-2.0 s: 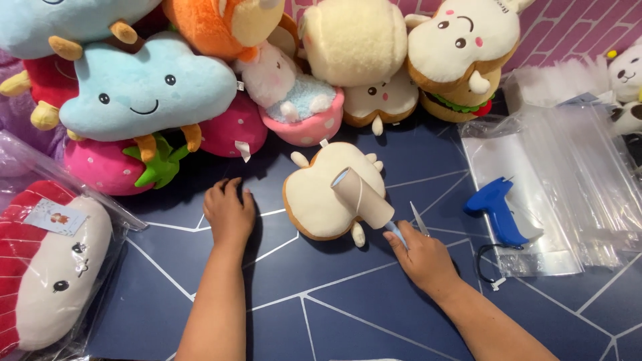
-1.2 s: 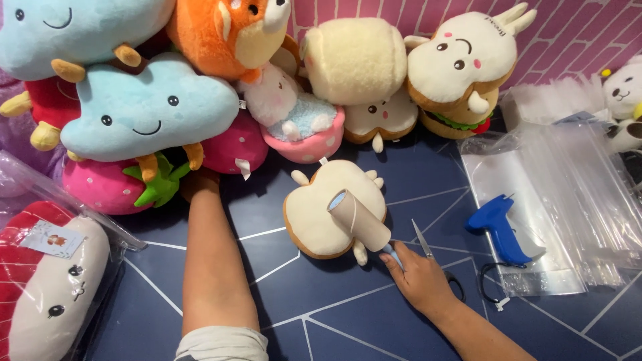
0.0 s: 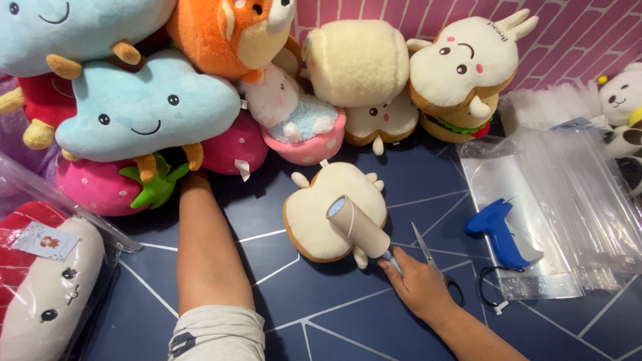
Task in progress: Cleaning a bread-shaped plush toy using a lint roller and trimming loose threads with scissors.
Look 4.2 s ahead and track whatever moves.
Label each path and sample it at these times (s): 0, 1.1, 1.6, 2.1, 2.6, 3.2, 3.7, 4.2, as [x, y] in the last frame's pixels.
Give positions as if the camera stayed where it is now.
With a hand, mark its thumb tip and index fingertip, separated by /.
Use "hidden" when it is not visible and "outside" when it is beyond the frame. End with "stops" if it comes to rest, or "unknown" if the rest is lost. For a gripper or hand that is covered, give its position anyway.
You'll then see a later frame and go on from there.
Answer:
bread-shaped plush toy: [333, 214] [333, 214] [333, 215] [341, 226] [344, 233] [348, 228] [343, 222] [334, 215]
lint roller with blue handle: [365, 233] [365, 232] [392, 213] [394, 213] [390, 223] [351, 260] [342, 267] [333, 270]
left hand: [220, 215]/[215, 212] [244, 210]/[219, 199] [330, 220]/[288, 202] [333, 261]/[298, 213] [343, 280]/[312, 221] [333, 271]/[309, 221] [308, 243]/[298, 211] [294, 229]/[290, 207]
right hand: [383, 266]/[390, 264] [386, 265]/[389, 259] [404, 245]/[412, 258] [407, 248]/[419, 258] [403, 263]/[417, 265] [372, 289]/[389, 291] [366, 293]/[376, 288] [360, 295]/[373, 291]

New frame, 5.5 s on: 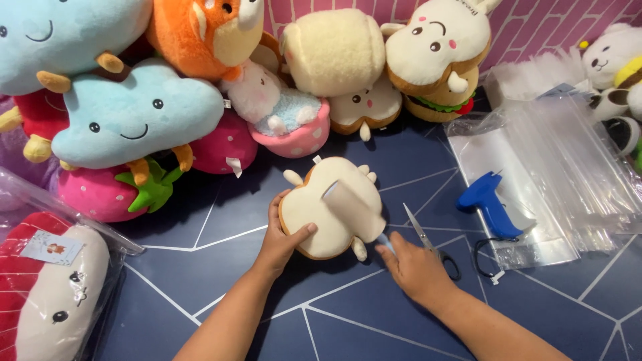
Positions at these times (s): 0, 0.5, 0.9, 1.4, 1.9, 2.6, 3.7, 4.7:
bread-shaped plush toy: [329, 209] [338, 211] [341, 216] [344, 216] [337, 217] [344, 231] [337, 215] [338, 212]
lint roller with blue handle: [360, 218] [354, 226] [363, 218] [353, 228] [382, 204] [396, 185] [362, 224] [355, 229]
left hand: [312, 227]/[290, 193] [325, 247]/[297, 200] [329, 252]/[305, 205] [330, 256]/[307, 210] [335, 256]/[307, 211] [311, 223]/[295, 226] [320, 244]/[294, 203] [310, 236]/[292, 195]
right hand: [380, 251]/[394, 251] [380, 253]/[389, 252] [384, 249]/[396, 245] [377, 259]/[390, 257] [397, 238]/[410, 230] [400, 218]/[419, 232] [382, 251]/[392, 245] [377, 255]/[385, 251]

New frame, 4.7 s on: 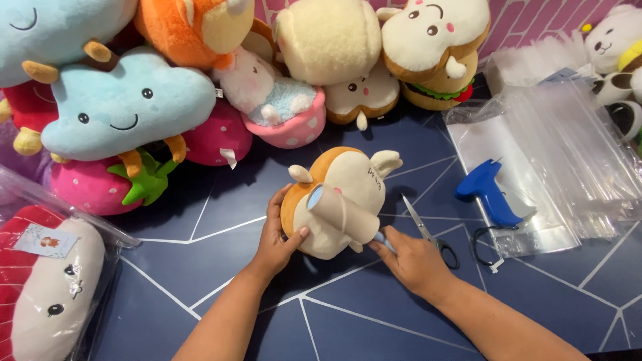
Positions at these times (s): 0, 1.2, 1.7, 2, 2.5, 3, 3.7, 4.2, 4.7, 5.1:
bread-shaped plush toy: [334, 203] [355, 212] [364, 213] [366, 215] [363, 210] [369, 212] [356, 209] stops
lint roller with blue handle: [351, 219] [417, 170] stops
left hand: [306, 227]/[288, 186] [356, 277]/[322, 233] [369, 280]/[338, 237] [371, 282]/[344, 240] [360, 264]/[360, 249] [367, 269]/[366, 254] [352, 252]/[351, 248] [360, 257]/[361, 250] [359, 257]/[358, 252] [364, 257]/[356, 253]
right hand: [374, 246]/[383, 241] [366, 265]/[362, 254] [372, 262]/[376, 251] [374, 261]/[379, 252] [378, 266]/[378, 255] [378, 262]/[379, 253] [374, 259]/[371, 251] [368, 258]/[371, 252] [372, 265]/[370, 257] [367, 263]/[366, 256]

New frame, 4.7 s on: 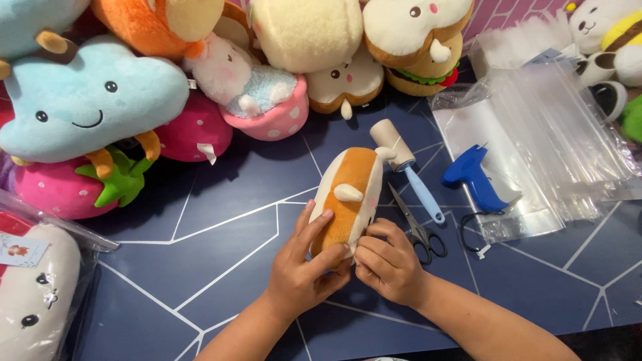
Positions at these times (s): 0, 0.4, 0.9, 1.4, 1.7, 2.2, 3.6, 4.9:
left hand: [345, 254]/[343, 250] [349, 254]/[341, 250] [341, 251]/[339, 250] [338, 252]/[336, 247] [340, 250]/[339, 245] [342, 252]/[342, 246] [343, 249]/[344, 241] [335, 247]/[333, 242]
right hand: [358, 262]/[356, 254] [353, 260]/[352, 253] [356, 260]/[353, 254] [349, 263]/[349, 259] [351, 260]/[350, 249] [350, 252]/[351, 242] [354, 252]/[353, 248] [347, 252]/[346, 245]

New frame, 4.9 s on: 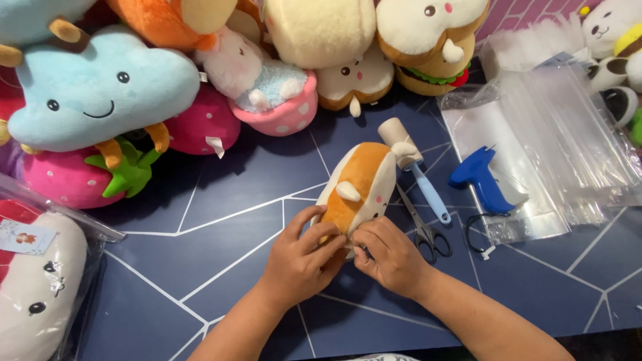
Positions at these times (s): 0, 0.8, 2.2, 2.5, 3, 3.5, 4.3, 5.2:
left hand: [343, 243]/[342, 238] [335, 235]/[332, 228] [335, 234]/[332, 228] [335, 234]/[333, 227] [333, 233]/[330, 225] stops
right hand: [355, 249]/[353, 242] [340, 233]/[336, 229] [342, 238]/[335, 232] [338, 235]/[337, 221] [340, 233]/[337, 222] [340, 234]/[342, 226] [341, 230]/[342, 220] [345, 230]/[351, 229]

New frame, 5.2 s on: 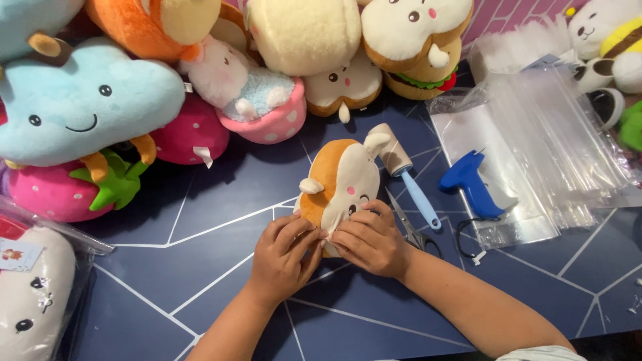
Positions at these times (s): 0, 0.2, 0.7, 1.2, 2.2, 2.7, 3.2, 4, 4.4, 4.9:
right hand: [333, 238]/[338, 237] [333, 238]/[335, 236] [332, 234]/[335, 232] [331, 240]/[337, 238] [331, 243]/[332, 236] [328, 233]/[329, 230] [324, 239]/[331, 237] [321, 245]/[329, 233] [329, 231]/[325, 226] [333, 233]/[332, 228]

